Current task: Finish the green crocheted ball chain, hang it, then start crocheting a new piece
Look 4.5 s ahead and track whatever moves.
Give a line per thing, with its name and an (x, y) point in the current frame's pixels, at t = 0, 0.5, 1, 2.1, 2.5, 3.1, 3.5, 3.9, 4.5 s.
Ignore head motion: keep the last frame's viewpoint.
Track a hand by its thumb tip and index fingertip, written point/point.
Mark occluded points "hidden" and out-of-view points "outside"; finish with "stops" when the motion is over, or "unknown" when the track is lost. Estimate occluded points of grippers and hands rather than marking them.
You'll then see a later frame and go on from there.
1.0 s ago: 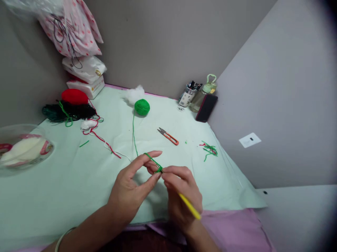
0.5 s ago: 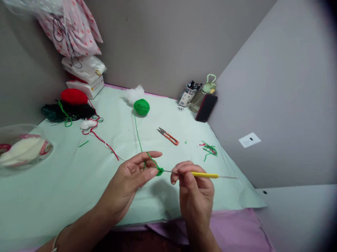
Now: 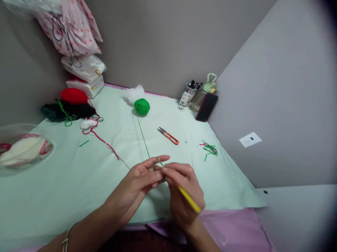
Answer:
yellow-handled crochet hook: (188, 198) (195, 172) (203, 175) (182, 203) (192, 172) (198, 166) (206, 191) (174, 216) (196, 181)
left hand: (165, 168)/(167, 155) (165, 169)/(166, 158) (161, 169)/(162, 157) (165, 167)/(164, 152) (165, 170)/(166, 159) (161, 168)/(164, 158) (160, 171)/(163, 160) (163, 171)/(161, 151) (164, 173)/(165, 158)
right hand: (170, 177)/(164, 172) (177, 168)/(171, 167) (182, 172)/(174, 173) (166, 178)/(160, 173) (176, 168)/(169, 168) (184, 166)/(176, 169) (178, 180)/(171, 177) (163, 183)/(155, 178) (175, 170)/(169, 168)

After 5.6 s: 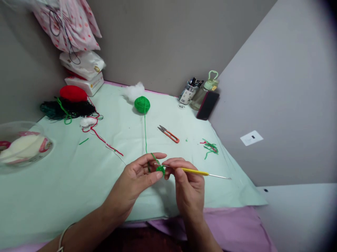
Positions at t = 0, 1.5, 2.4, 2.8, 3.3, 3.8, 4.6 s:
yellow-handled crochet hook: (194, 172) (202, 176) (199, 170) (205, 181) (181, 222) (176, 214) (197, 180)
left hand: (164, 170)/(165, 156) (161, 164)/(160, 165) (164, 168)/(162, 154) (162, 169)/(161, 157) (157, 165)/(157, 159) (165, 169)/(165, 152) (163, 168)/(164, 156)
right hand: (176, 168)/(170, 166) (180, 168)/(174, 167) (184, 166)/(176, 168) (183, 174)/(175, 174) (164, 183)/(155, 179) (163, 182)/(157, 177) (175, 172)/(167, 172)

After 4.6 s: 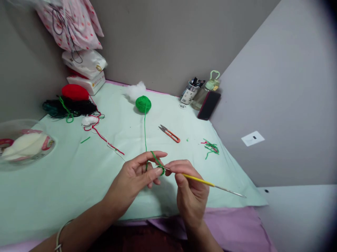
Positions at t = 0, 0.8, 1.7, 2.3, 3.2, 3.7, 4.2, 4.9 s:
yellow-handled crochet hook: (198, 180) (194, 173) (192, 176) (202, 169) (193, 164) (179, 154) (167, 134) (168, 135)
small green crochet piece: (162, 170) (161, 169) (164, 169) (158, 169) (162, 168) (155, 149) (148, 132) (151, 133)
left hand: (164, 167)/(166, 155) (168, 170)/(166, 151) (167, 163)/(164, 148) (161, 164)/(165, 152) (165, 164)/(160, 144) (161, 145)/(158, 125) (153, 135)/(153, 126) (146, 134)/(146, 139)
right hand: (176, 172)/(168, 172) (176, 165)/(171, 164) (170, 167)/(165, 164) (184, 165)/(178, 165) (174, 162)/(169, 159) (155, 149)/(155, 147) (150, 130)/(150, 129) (152, 131)/(152, 131)

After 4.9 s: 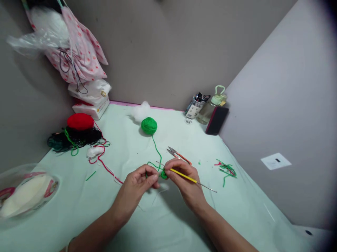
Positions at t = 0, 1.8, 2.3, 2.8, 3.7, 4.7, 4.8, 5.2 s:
yellow-handled crochet hook: (185, 176) hidden (178, 175) (174, 173) (171, 170) (172, 164) (172, 163) (173, 171)
small green crochet piece: (164, 174) hidden (158, 173) (153, 165) stops

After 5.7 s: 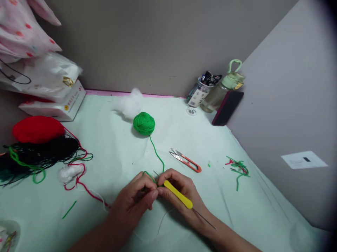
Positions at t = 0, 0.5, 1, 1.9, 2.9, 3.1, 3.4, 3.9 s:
yellow-handled crochet hook: (179, 195) (181, 196) (179, 197) (191, 190) (139, 195) (140, 195) (142, 183) (139, 190)
small green crochet piece: (157, 182) (158, 180) (158, 179) (165, 176) (150, 182) (151, 183) (152, 185) (155, 184)
left hand: (157, 188)/(152, 202) (153, 179)/(154, 192) (155, 182)/(155, 195) (146, 175)/(147, 182) (149, 175)/(149, 182) (149, 175)/(147, 181) (150, 179)/(144, 175) (155, 185)/(156, 194)
right hand: (157, 189)/(161, 188) (159, 190)/(164, 191) (154, 191)/(163, 190) (169, 178)/(169, 178) (162, 191)/(158, 182) (156, 192)/(156, 189) (158, 187)/(158, 192) (159, 192)/(155, 197)

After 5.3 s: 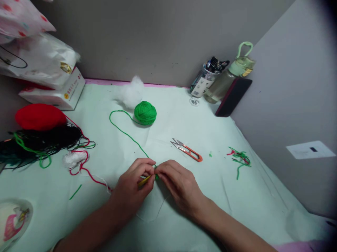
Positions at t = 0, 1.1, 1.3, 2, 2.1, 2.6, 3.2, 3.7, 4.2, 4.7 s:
yellow-handled crochet hook: (144, 181) hidden hidden (144, 180) (144, 179) (145, 176) (145, 176) (145, 174) hidden hidden
left hand: (153, 175)/(154, 178) (154, 178)/(157, 182) (153, 177)/(156, 182) (153, 175)/(155, 180) (155, 175)/(156, 180) (155, 172)/(156, 177) (152, 173)/(153, 178) (151, 170)/(155, 166) (152, 171)/(159, 175) (155, 172)/(153, 171)
right hand: (161, 174)/(154, 176) (161, 176)/(158, 180) (160, 176)/(158, 180) (158, 179)/(156, 178) (160, 177)/(159, 177) (162, 176)/(159, 178) (162, 174)/(161, 181) (162, 172)/(161, 178) (162, 172)/(159, 176) (160, 174)/(159, 180)

